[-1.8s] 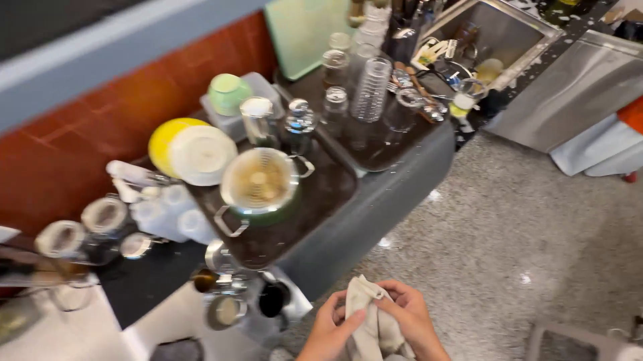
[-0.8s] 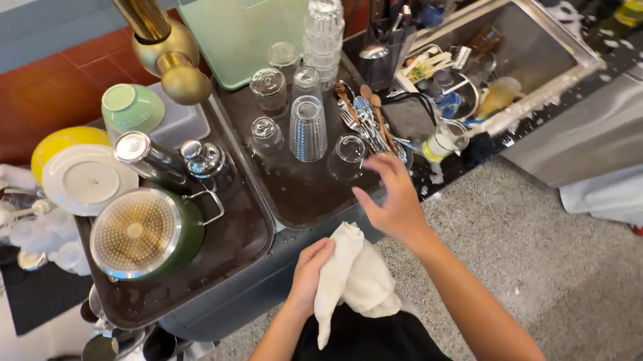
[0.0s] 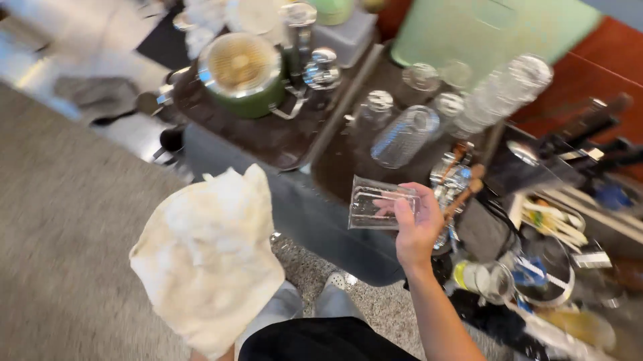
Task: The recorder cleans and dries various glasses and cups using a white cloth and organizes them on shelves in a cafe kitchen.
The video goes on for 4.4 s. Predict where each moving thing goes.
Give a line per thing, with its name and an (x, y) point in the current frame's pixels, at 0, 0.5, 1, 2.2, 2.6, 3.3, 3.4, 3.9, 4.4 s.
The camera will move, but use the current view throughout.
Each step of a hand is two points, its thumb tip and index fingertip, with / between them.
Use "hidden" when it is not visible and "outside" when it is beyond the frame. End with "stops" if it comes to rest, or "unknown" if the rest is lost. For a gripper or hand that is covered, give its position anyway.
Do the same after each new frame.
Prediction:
white cloth: (209, 259) (169, 310) outside outside outside outside outside outside outside
short clear glass tumbler: (382, 205) (224, 276) (36, 338) outside outside outside outside outside outside
left hand: (280, 276)/(289, 260) (202, 329)/(197, 301) outside outside outside outside outside outside outside
right hand: (400, 199)/(403, 186) (210, 277)/(204, 266) outside outside outside outside outside outside outside

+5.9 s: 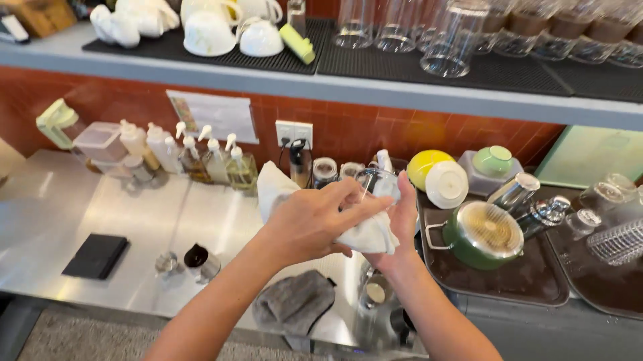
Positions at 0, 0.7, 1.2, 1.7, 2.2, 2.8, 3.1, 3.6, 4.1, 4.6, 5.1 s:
white cloth: (352, 223) (373, 63) (378, 59) (371, 67) (368, 71) (366, 69) (414, 170) outside outside outside outside
short clear glass tumbler: (374, 196) (407, 31) (414, 25) (409, 29) (404, 32) (405, 37) (405, 37) hidden hidden hidden hidden
left hand: (351, 250)/(388, 199) (411, 55)/(394, 21) (414, 40)/(411, 5) (401, 55)/(390, 34) (401, 63)/(376, 46) (394, 56)/(376, 40) (424, 179)/(428, 145) outside/(495, 346) outside outside outside/(642, 348)
right hand: (406, 175)/(348, 184) (424, 65)/(391, 87) (419, 70)/(421, 55) (414, 75)/(421, 56) (411, 86)/(415, 69) (409, 90)/(412, 72) (424, 191)/(448, 164) outside outside outside outside

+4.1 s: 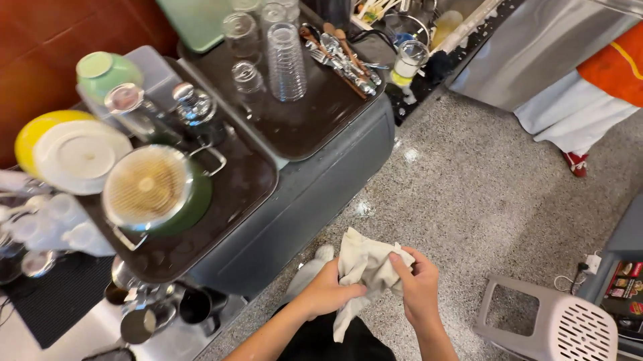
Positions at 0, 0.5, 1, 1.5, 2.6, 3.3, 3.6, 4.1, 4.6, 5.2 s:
white cloth: (367, 271) (386, 196) (383, 162) (369, 185) (372, 81) (388, 78) (407, 75) (430, 105) (371, 127) (348, 159)
tapered glass with grid pattern: (286, 63) (286, 63) (286, 63) (305, 69) (396, 69) (402, 60) (387, 70) (399, 101) (395, 75) (381, 99)
left hand: (363, 290)/(365, 263) (389, 195)/(390, 179) (372, 168)/(359, 158) (367, 202)/(345, 184) (390, 69)/(382, 76) (415, 69)/(406, 71) (436, 69)/(427, 59) (422, 130)/(414, 112) (346, 100)/(332, 82) (384, 188)/(348, 152)
right hand: (394, 257)/(392, 250) (403, 160)/(398, 159) (331, 61)/(325, 22) (294, 64)/(294, 36) (409, 44)/(402, 38) (420, 19)/(411, 30) (396, 29)/(389, 43) (368, 73)/(369, 86) (380, 79)/(369, 87) (396, 85)/(390, 102)

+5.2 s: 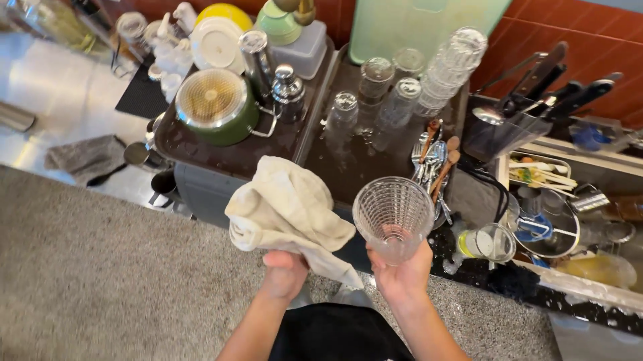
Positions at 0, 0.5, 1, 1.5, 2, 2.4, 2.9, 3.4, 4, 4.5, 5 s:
white cloth: (289, 216) (280, 267) (135, 302) (78, 336) outside outside outside outside outside outside outside
tapered glass with grid pattern: (393, 220) (301, 253) (131, 300) (58, 339) outside outside outside outside hidden outside outside
left hand: (267, 262)/(306, 214) (319, 298)/(314, 291) (161, 318)/(137, 283) (71, 349)/(105, 295) outside outside outside outside outside outside outside
right hand: (410, 226)/(389, 228) (335, 258)/(316, 259) (150, 289)/(151, 284) (35, 286)/(79, 298) outside/(32, 217) outside outside outside outside outside outside

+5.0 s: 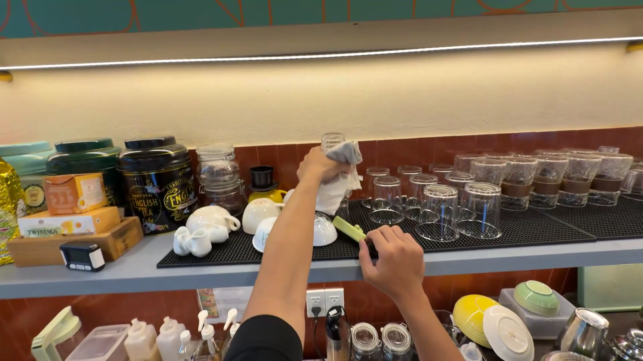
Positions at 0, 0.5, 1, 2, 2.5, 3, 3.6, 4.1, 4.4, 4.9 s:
white cloth: (339, 178) (339, 185) (325, 179) outside outside outside outside outside outside outside
tapered glass with grid pattern: (334, 155) (337, 173) (341, 191) hidden hidden hidden hidden hidden hidden hidden
left hand: (350, 171)/(333, 161) (351, 185)/(329, 176) (344, 154)/(322, 141) outside outside outside outside outside outside outside
right hand: (363, 242)/(369, 241) (362, 244)/(368, 241) (362, 250)/(368, 248) outside outside outside outside outside outside outside

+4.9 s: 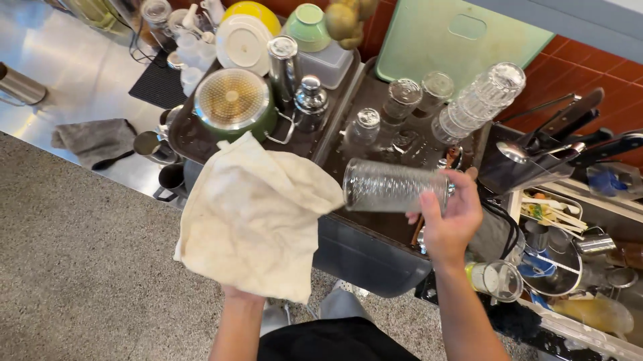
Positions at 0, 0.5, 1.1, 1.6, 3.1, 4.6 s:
white cloth: (256, 219) (149, 267) outside outside outside outside
tall rippled highball glass: (397, 188) (220, 254) (46, 282) (23, 226) (50, 323) outside
left hand: (245, 233)/(265, 206) (161, 289)/(152, 261) outside/(7, 303) outside outside outside
right hand: (425, 191)/(442, 173) (197, 268)/(224, 244) outside outside outside outside

